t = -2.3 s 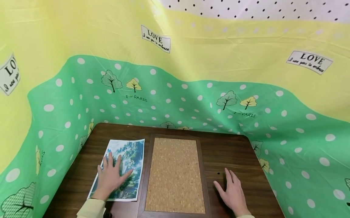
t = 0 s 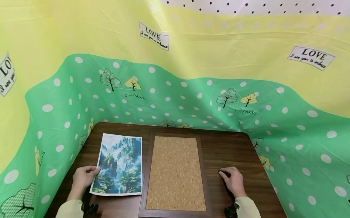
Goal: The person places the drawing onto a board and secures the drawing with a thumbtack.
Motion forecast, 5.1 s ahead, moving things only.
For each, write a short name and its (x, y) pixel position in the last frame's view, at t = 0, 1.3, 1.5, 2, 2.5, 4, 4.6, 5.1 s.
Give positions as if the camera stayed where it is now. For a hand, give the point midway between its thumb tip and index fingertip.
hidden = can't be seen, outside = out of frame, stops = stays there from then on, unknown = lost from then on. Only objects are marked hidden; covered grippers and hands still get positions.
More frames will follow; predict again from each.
landscape drawing: (119, 163) (148, 164) (154, 165) (165, 167) (171, 171) (177, 171) stops
small dark thumbtack: (219, 171) (219, 171) (219, 171) (219, 171) (219, 171) (219, 170) (219, 169) (206, 159)
left hand: (102, 169) (132, 169) (138, 169) (149, 171) (157, 172) (162, 173) stops
right hand: (226, 172) (226, 172) (226, 172) (226, 172) (226, 172) (226, 172) (225, 171) (213, 160)

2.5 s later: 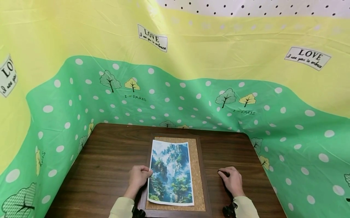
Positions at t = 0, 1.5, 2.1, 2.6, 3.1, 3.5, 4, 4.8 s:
small dark thumbtack: (219, 171) (219, 170) (219, 170) (205, 159) (191, 153) (185, 151) (179, 148) (176, 146)
right hand: (225, 172) (225, 172) (225, 171) (212, 160) (198, 155) (190, 152) (184, 149) (182, 147)

